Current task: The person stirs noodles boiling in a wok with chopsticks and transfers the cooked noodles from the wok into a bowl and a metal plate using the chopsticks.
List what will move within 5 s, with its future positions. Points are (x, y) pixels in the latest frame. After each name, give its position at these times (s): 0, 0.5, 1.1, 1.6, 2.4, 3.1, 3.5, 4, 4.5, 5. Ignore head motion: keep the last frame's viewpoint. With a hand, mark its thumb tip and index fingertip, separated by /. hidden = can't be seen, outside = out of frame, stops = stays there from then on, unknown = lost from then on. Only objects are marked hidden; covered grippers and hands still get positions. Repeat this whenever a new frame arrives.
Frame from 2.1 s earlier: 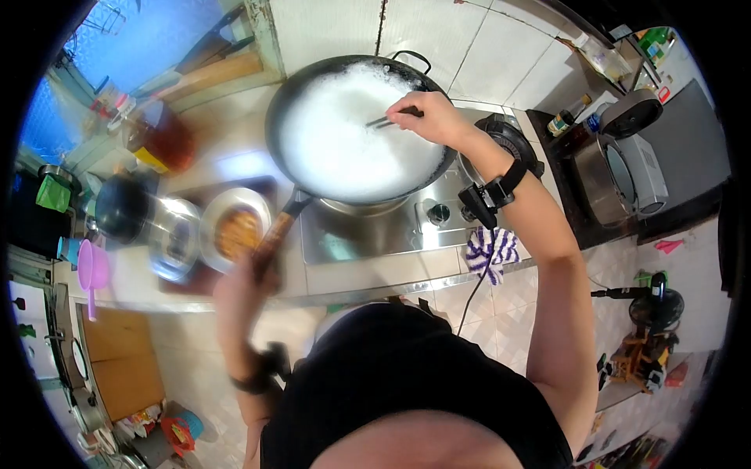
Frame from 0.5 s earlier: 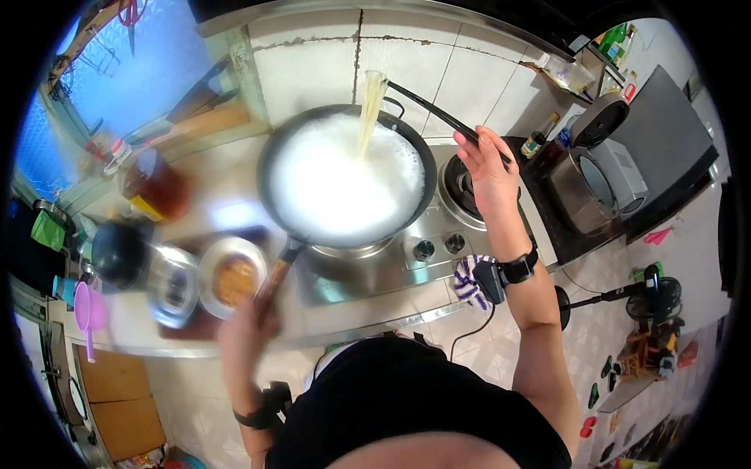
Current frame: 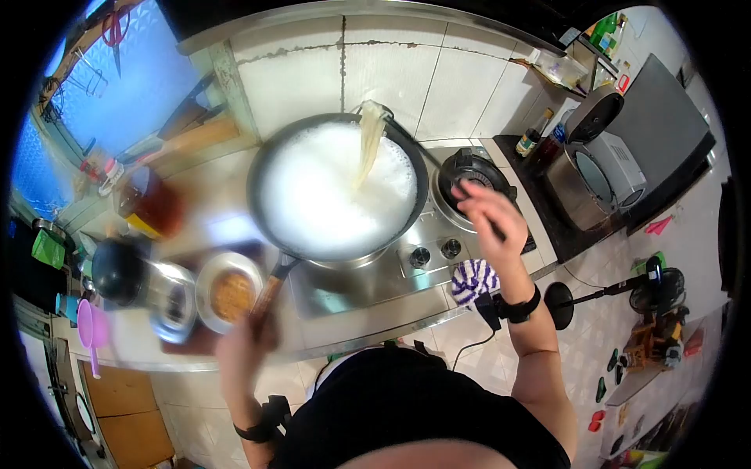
black chopsticks: (452, 179) (420, 189) (423, 184) (402, 160) (421, 196) (427, 214) (425, 212) (426, 209) (466, 202) (467, 195)
pale cooked noodles: (370, 141) (368, 151) (369, 152) (353, 163) hidden hidden hidden hidden hidden hidden
left hand: (270, 335)/(249, 318) (273, 337)/(249, 315) (273, 337)/(248, 317) (267, 333)/(247, 314) (269, 329)/(243, 308) (291, 322)/(277, 308) (311, 351)/(300, 353) (343, 360)/(325, 348) (420, 281)/(417, 261) (430, 260)/(415, 249)
right hand: (467, 210)/(467, 201) (456, 253)/(451, 242) (457, 252)/(459, 241) (428, 190)/(429, 176) (437, 195)/(431, 189) (457, 239)/(453, 231) (448, 211)/(442, 204) (446, 219)/(441, 213) (488, 218)/(486, 209) (490, 209)/(487, 200)

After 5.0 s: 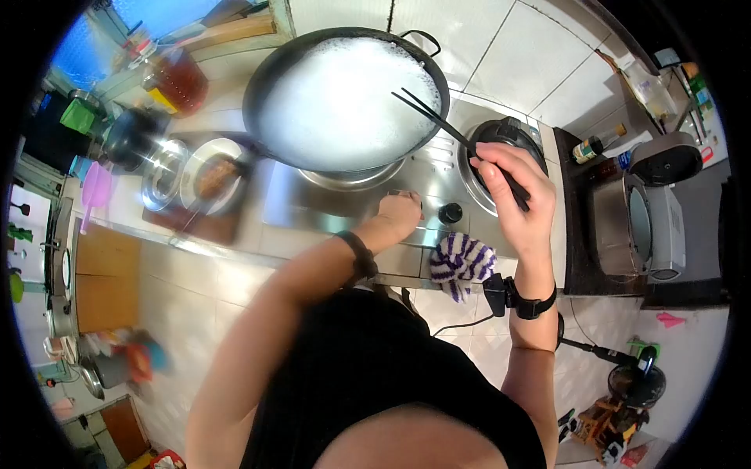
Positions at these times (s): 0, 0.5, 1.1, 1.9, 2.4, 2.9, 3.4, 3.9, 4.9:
black chopsticks: (458, 136) (343, 124) (341, 80) (378, 105) (323, 88) (364, 81) (316, 103) (367, 64) (382, 99)
pale cooked noodles: hidden hidden (305, 83) (316, 95) (304, 104) (291, 95) (286, 101) (319, 97) (335, 99)
left hand: (421, 216)/(411, 197) (338, 268)/(335, 247) (209, 257)/(205, 252) (195, 237)/(200, 228) (193, 231)/(202, 217) (192, 231)/(201, 217) (193, 226)/(208, 211) (194, 225)/(204, 210) (206, 231)/(209, 218)
right hand: (484, 167)/(485, 154) (347, 125)/(349, 120) (339, 74)/(345, 74) (379, 89)/(391, 96) (326, 79)/(335, 77) (369, 67)/(382, 70) (323, 94)/(331, 94) (362, 69)/(374, 63) (386, 109)/(391, 103)

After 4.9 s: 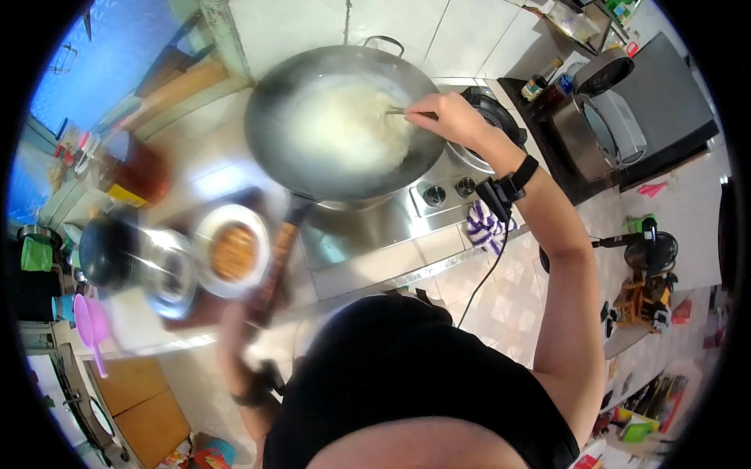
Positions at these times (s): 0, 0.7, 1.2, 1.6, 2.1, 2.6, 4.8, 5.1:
black chopsticks: (406, 111) (355, 96) (375, 58) (450, 7) outside hidden hidden hidden
pale cooked noodles: (358, 123) (325, 124) (316, 80) (360, 38) (389, 34) (412, 16) hidden hidden
left hand: (262, 307)/(254, 293) (251, 315)/(246, 292) (239, 328)/(228, 305) (247, 356)/(233, 336) (240, 346)/(231, 328) (220, 316)/(219, 310) unknown
right hand: (415, 120)/(414, 113) (377, 90)/(377, 91) (417, 74)/(408, 74) (502, 36)/(491, 32) (604, 1)/outside unknown

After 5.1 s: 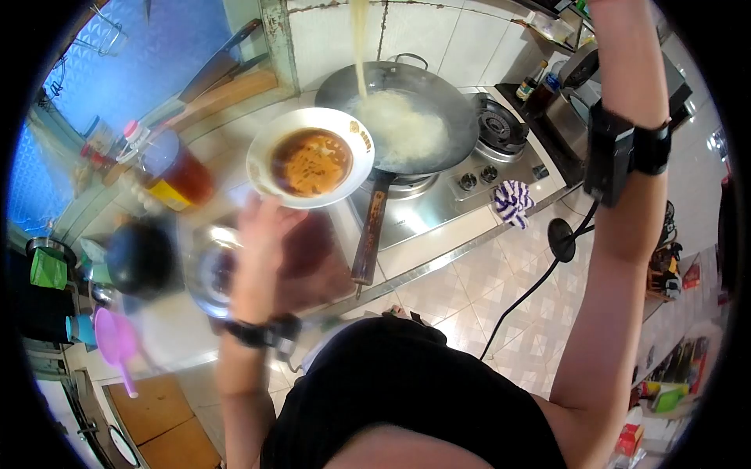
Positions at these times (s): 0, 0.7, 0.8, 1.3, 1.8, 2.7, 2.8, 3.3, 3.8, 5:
black chopsticks: hidden (361, 129) (376, 99) (418, 146) (430, 103) (391, 105) (400, 99) (440, 132) (429, 108) (564, 26)
white patterned bowl: hidden (313, 156) (314, 154) (314, 150) (316, 149) (329, 147) (327, 147) (314, 148) (302, 149) (313, 157)
pale cooked noodles: hidden (299, 169) (312, 165) (314, 158) (318, 157) (334, 153) (325, 152) (312, 154) (300, 156) (309, 165)

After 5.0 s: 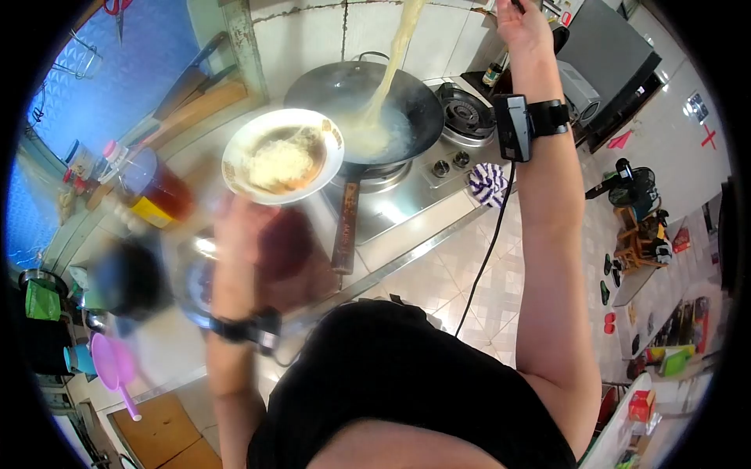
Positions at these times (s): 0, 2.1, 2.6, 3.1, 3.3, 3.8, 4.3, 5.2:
black chopsticks: (516, 5) hidden hidden hidden outside (372, 86) (463, 118) (411, 143)
white patterned bowl: (283, 156) (297, 162) (301, 155) (308, 141) (310, 135) (308, 142) (295, 140) (298, 123)
pale cooked noodles: (279, 163) (293, 169) (299, 162) (305, 144) (309, 134) (308, 152) (292, 143) (298, 126)
left hand: (250, 190)/(252, 177) (264, 198)/(264, 185) (272, 190)/(269, 175) unknown

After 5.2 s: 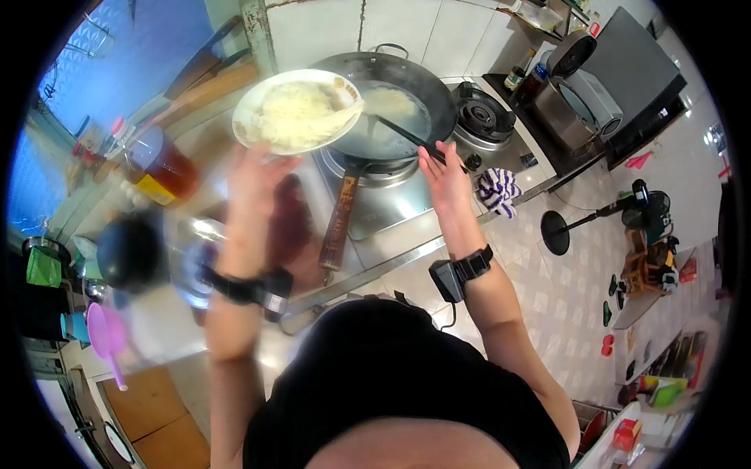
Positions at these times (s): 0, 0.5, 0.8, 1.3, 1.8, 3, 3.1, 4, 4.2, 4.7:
black chopsticks: (417, 141) (427, 57) (456, 14) (362, 59) (345, 89) (368, 97) (378, 94) (369, 87) (347, 63) outside
white patterned bowl: (297, 111) (298, 117) (302, 117) (303, 120) (296, 124) (314, 126) (314, 127) (328, 131) stops
pale cooked noodles: (297, 115) (298, 119) (300, 119) (302, 125) (295, 129) (311, 132) (312, 135) (329, 138) stops
left hand: (267, 142)/(265, 131) (270, 145)/(267, 135) (276, 143)/(273, 133) (277, 147)/(274, 135) (268, 153)/(267, 142) (281, 156)/(281, 143) (282, 156)/(281, 143) (281, 162)/(286, 144) (283, 164)/(286, 146) (290, 157)/(292, 143)
right hand: (455, 144)/(437, 146) (479, 74)/(458, 73) (481, 8)/(458, 6) (368, 24)/(362, 34) (367, 76)/(359, 78) (392, 78)/(382, 85) (402, 73)/(392, 81) (397, 73)/(381, 83) (405, 55)/(387, 64) outside

